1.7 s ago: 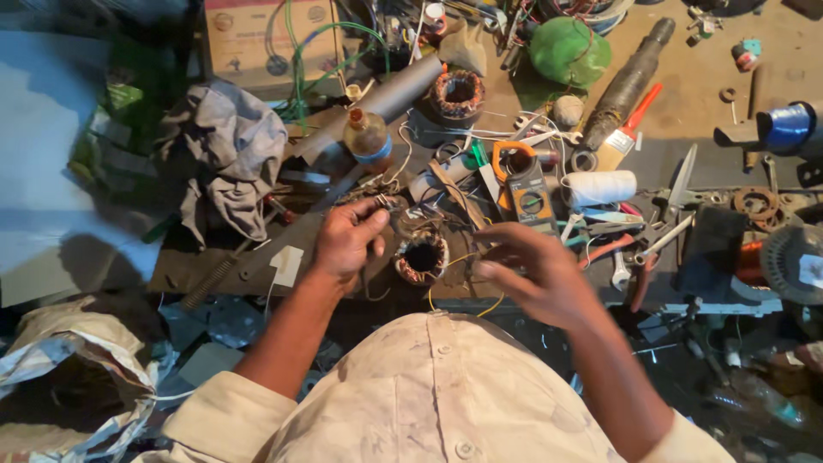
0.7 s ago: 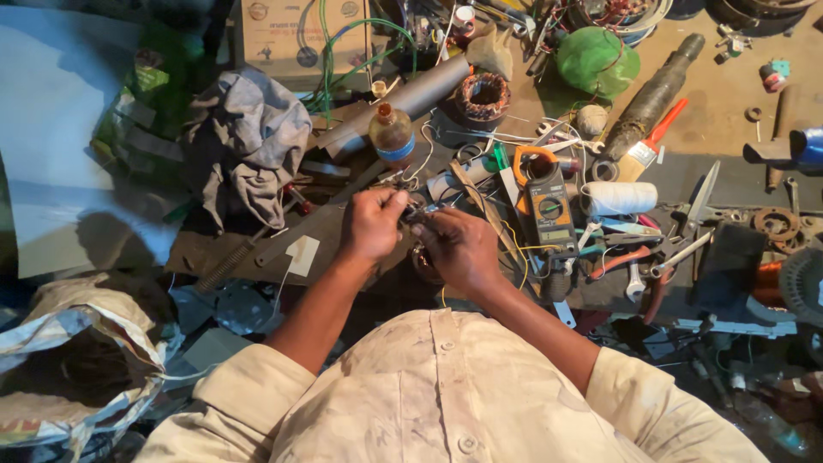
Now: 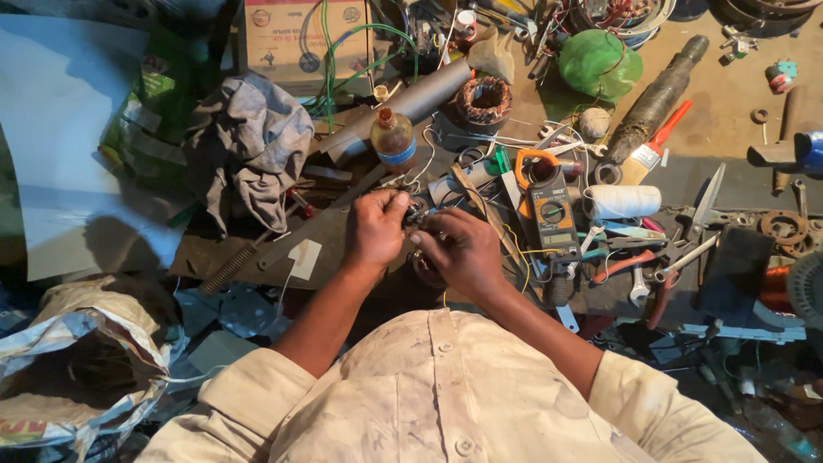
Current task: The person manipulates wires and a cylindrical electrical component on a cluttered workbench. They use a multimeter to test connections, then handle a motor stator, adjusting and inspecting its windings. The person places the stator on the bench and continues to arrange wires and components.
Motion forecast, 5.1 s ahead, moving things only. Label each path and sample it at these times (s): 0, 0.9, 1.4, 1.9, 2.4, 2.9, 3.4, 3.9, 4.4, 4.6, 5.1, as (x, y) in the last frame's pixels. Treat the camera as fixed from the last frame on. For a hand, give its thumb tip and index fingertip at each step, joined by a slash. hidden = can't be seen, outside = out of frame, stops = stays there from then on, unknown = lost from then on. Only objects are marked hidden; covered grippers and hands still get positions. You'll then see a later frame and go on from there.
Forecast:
test probe with dark lead: hidden hidden hidden (389, 264) (384, 265) hidden hidden hidden (358, 330) (364, 334) (359, 314)
test probe with yellow lead: hidden hidden hidden (493, 233) (486, 236) (489, 248) (493, 253) (500, 256) hidden hidden hidden
small black wired connector: (413, 215) (414, 214) (411, 210) (403, 207) (404, 208) (395, 199) (401, 199) (393, 224) stops
left hand: (406, 195)/(410, 213) (401, 193)/(410, 210) (397, 191)/(408, 207) (393, 188)/(402, 202) (391, 188)/(399, 202) (382, 179)/(391, 193) (391, 181)/(396, 199) (382, 220)/(385, 234) (343, 288)/(341, 277) (349, 292)/(348, 280) (345, 298)/(339, 275)
right hand: (414, 237)/(424, 225) (423, 238)/(429, 231) (430, 243)/(428, 227) (485, 238)/(483, 220) (479, 241)/(477, 230) (480, 249)/(481, 241) (482, 253)/(483, 248) (486, 255)/(483, 249) (527, 221)/(541, 223) (517, 212)/(544, 219) (540, 237)/(551, 231)

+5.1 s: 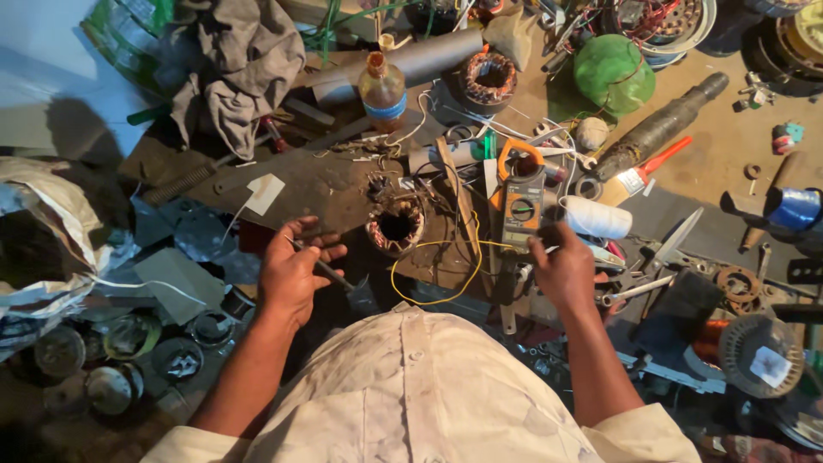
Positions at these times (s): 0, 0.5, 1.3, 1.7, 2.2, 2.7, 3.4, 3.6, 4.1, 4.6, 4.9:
test probe with dark lead: (327, 270) (307, 272) (289, 286) (316, 289) (359, 252) (396, 245) (353, 228) (349, 219) (352, 216) stops
test probe with yellow lead: hidden hidden (493, 281) (496, 247) (494, 245) (460, 292) (454, 235) (444, 226) (433, 226) stops
left hand: (316, 250)/(315, 225) (307, 226)/(312, 214) (282, 243)/(294, 242) (325, 248)/(335, 244) (364, 245)/(374, 246) (419, 243)/(421, 245) (359, 223)/(359, 234) (355, 227)/(352, 221) (357, 217)/(356, 212) (364, 222)/(360, 220) (362, 222)/(362, 219)
right hand: (529, 236)/(541, 232) (503, 226)/(505, 219) (483, 288)/(486, 281) (484, 250)/(494, 232) (485, 246)/(492, 232) (453, 297)/(456, 274) (454, 241)/(442, 225) (447, 234)/(436, 220) (424, 224)/(421, 219) (423, 228)/(423, 223) (423, 229)/(423, 225)

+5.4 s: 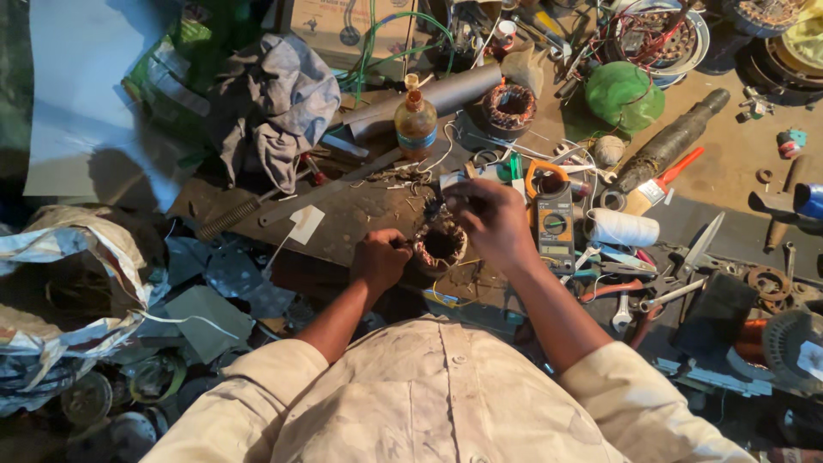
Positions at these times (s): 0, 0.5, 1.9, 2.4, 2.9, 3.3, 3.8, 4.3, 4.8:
test probe with yellow lead: (458, 206) (448, 198) (450, 201) (470, 203) (478, 258) (476, 260) hidden hidden hidden
right hand: (461, 212)/(450, 197) (436, 207)/(435, 199) (430, 207)/(436, 198) (468, 199)/(465, 193) (470, 250)/(470, 253) (472, 253)/(468, 252) (532, 224)/(540, 223) (552, 220)/(564, 227) (520, 242)/(512, 229)

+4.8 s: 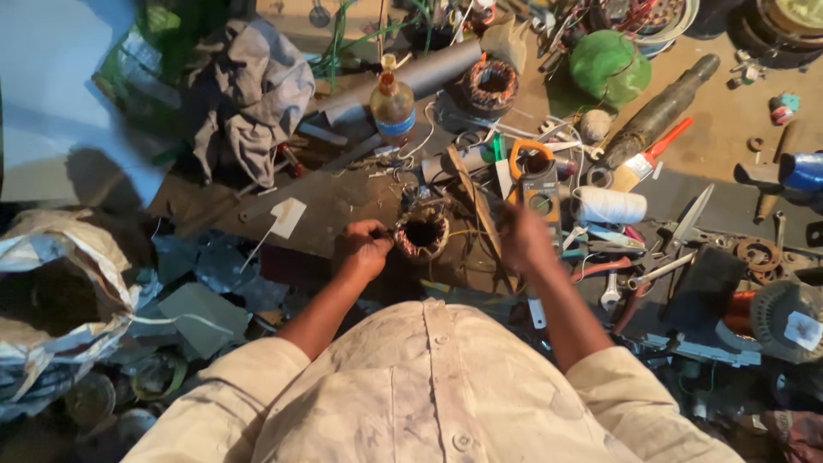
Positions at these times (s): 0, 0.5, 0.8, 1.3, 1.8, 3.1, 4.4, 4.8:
test probe with dark lead: (382, 234) (383, 234) (384, 234) (382, 233) (362, 203) (392, 209) (403, 210) (395, 230)
test probe with yellow lead: hidden (460, 236) (466, 237) (463, 240) (463, 244) (460, 242) (558, 179) hidden
left hand: (388, 237)/(386, 235) (391, 238)/(388, 235) (392, 238)/(388, 236) (390, 238)/(387, 235) (376, 205)/(374, 200) (406, 206)/(407, 202) (400, 194)/(414, 206) (391, 208)/(407, 220)
right hand: (505, 226)/(498, 214) (453, 232)/(453, 231) (457, 241)/(450, 234) (453, 243)/(448, 235) (448, 242)/(450, 239) (445, 242)/(449, 238) (544, 180)/(541, 171) (531, 200)/(549, 207)

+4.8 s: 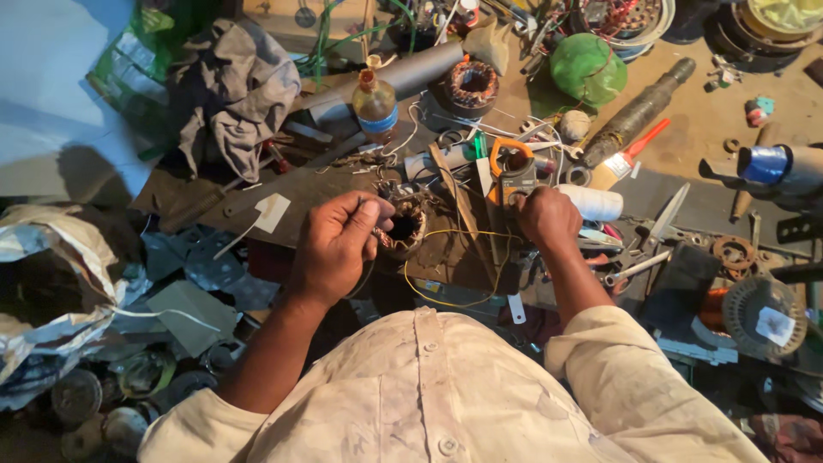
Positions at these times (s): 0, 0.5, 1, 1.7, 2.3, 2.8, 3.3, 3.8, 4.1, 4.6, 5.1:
orange and grey clamp multimeter: (516, 190) (516, 190) (522, 196) (616, 161) (652, 153) (634, 163) stops
grey cloth rag: (237, 94) (237, 94) (237, 94) (237, 94) (237, 94) (237, 94) (235, 79) (236, 88) (186, 83) (183, 179) (172, 164)
test probe with dark lead: (378, 225) (377, 228) (397, 230) (383, 264) (527, 115) hidden hidden hidden hidden hidden hidden
left hand: (374, 203)/(391, 215) (371, 210)/(388, 221) (390, 212)/(408, 220) (334, 215)/(373, 196) (513, 163)/(491, 128) (544, 197)/(541, 169) (269, 128)/(257, 120) (260, 106)/(256, 97) (130, 116)/(165, 118) (88, 174)/(106, 160) (118, 122)/(147, 118)
right hand: (518, 199)/(536, 207) (513, 198)/(526, 193) (482, 261)/(509, 213) (639, 182)/(607, 152) (620, 157)/(658, 151) (514, 251)/(498, 238) (570, 256)/(571, 210) (431, 267)/(427, 234) (293, 164)/(283, 156) (143, 209)/(143, 192) (160, 253)/(138, 234)

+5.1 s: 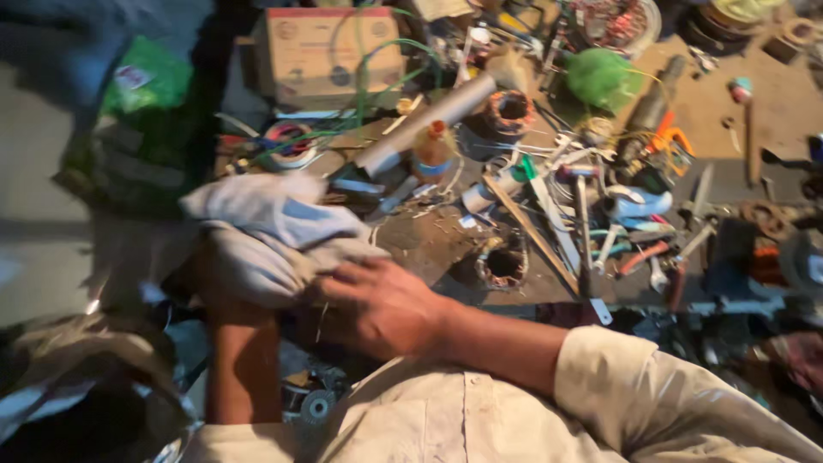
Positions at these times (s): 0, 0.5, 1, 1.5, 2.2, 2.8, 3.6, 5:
grey cloth rag: (276, 238) (393, 272) (321, 204) (343, 230) stops
copper-wound stator with white leads: (509, 113) (509, 113) (509, 113) (509, 113) (509, 113) (509, 113) (533, 86) (721, 211)
left hand: (247, 206)/(266, 197) (375, 296)/(356, 284) (326, 221)/(308, 230) (386, 388)/(354, 387) (392, 350)/(374, 346) (356, 348)/(347, 352) (367, 346)/(360, 338) (725, 187)/(719, 158)
right hand: (339, 331)/(321, 316) (467, 291)/(440, 274) (659, 262)/(575, 311) (614, 297)/(592, 294) (602, 292)/(583, 292) (539, 204)/(540, 195) (525, 104)/(548, 63) (757, 186)/(658, 184)

